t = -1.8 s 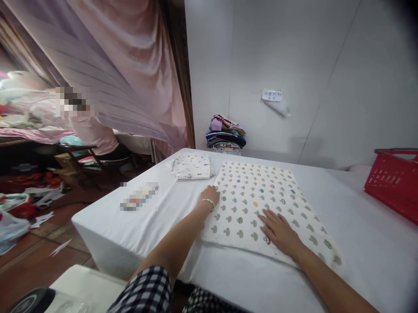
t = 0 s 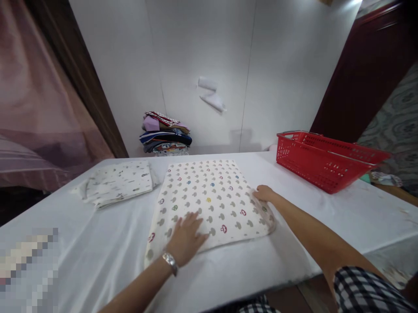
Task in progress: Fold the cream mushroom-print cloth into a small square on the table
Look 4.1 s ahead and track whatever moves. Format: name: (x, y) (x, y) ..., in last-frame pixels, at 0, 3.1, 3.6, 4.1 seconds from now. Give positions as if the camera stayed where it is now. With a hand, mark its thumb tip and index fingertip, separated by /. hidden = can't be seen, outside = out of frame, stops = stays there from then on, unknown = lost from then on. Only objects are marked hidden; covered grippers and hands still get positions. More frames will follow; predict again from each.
cream mushroom-print cloth: (206, 202) (198, 190) (202, 190) (214, 118)

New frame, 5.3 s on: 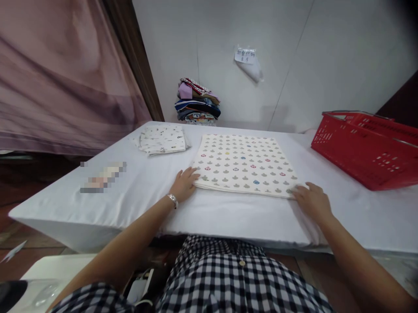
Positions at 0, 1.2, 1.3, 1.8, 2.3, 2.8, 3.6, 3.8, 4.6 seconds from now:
left hand: (194, 185)/(200, 177) (224, 184)/(220, 185) (224, 185)/(221, 184) (220, 186)/(224, 189) (227, 192)/(228, 190) (228, 187)/(228, 189) stops
right hand: (292, 192)/(292, 190) (248, 185)/(243, 184) (248, 186)/(243, 185) (248, 187)/(245, 189) (249, 189)/(244, 191) (247, 189)/(242, 188) (246, 190)/(242, 190) (246, 188)/(243, 190) (246, 191)/(244, 193)

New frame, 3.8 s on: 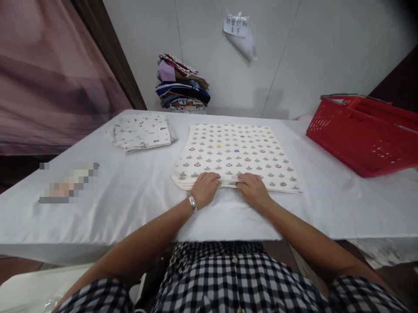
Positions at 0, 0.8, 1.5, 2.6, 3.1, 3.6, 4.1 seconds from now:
cream mushroom-print cloth: (234, 155) (234, 154) (234, 156) (231, 154) (226, 154) stops
left hand: (218, 184)/(220, 186) (220, 182)/(221, 184) (214, 188)/(218, 187) (228, 188)/(234, 183) (229, 184)/(232, 184) stops
right hand: (240, 185)/(237, 187) (241, 189)/(239, 190) (241, 190)/(238, 191) (240, 186)/(235, 183) (289, 185)/(285, 181) (293, 182)/(299, 187) (300, 170)/(301, 174)

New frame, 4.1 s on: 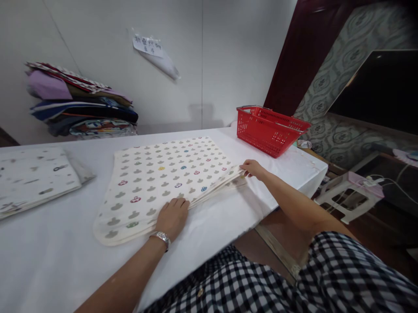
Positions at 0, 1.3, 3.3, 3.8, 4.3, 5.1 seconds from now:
cream mushroom-print cloth: (168, 178) (179, 180) (181, 183) (181, 181) (183, 180) (176, 188)
right hand: (240, 168)/(242, 171) (249, 186)/(249, 184) (159, 157)/(162, 153) (131, 163)/(133, 156) (115, 168)/(119, 161) (183, 149)/(187, 144)

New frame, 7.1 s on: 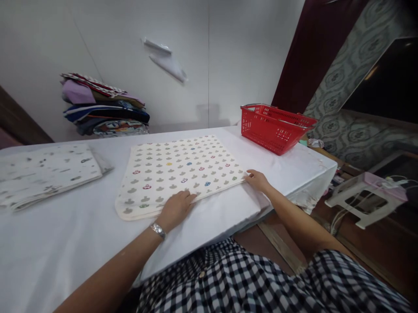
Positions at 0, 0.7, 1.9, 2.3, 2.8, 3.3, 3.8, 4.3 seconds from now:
left hand: (194, 202)/(196, 197) (193, 202)/(197, 195) (221, 187)/(217, 187) (219, 182)/(217, 185) stops
right hand: (245, 178)/(245, 173) (246, 176)/(247, 170) (249, 175)/(250, 170) (237, 186)/(233, 187) (230, 185)/(228, 186) (233, 185)/(231, 187) (231, 183)/(228, 184) (230, 185)/(230, 187)

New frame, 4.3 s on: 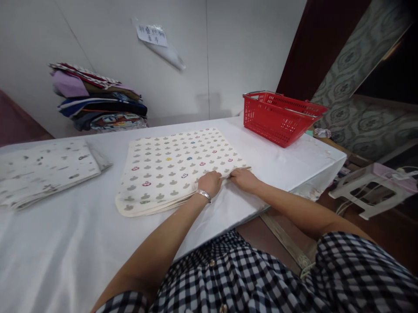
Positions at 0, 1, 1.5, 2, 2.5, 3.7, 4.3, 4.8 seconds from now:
left hand: (222, 179)/(220, 180) (224, 182)/(225, 183) (227, 188)/(228, 185) (229, 182)/(228, 183) (230, 183)/(229, 183) (230, 184)/(230, 186) (229, 185)/(231, 185) (231, 187)/(232, 188)
right hand: (232, 180)/(232, 182) (236, 184)/(236, 186) (236, 184)/(236, 187) (236, 184)/(235, 184) (251, 179)/(250, 179) (252, 174)/(254, 176) (252, 176)/(254, 178) (235, 157)/(237, 150)

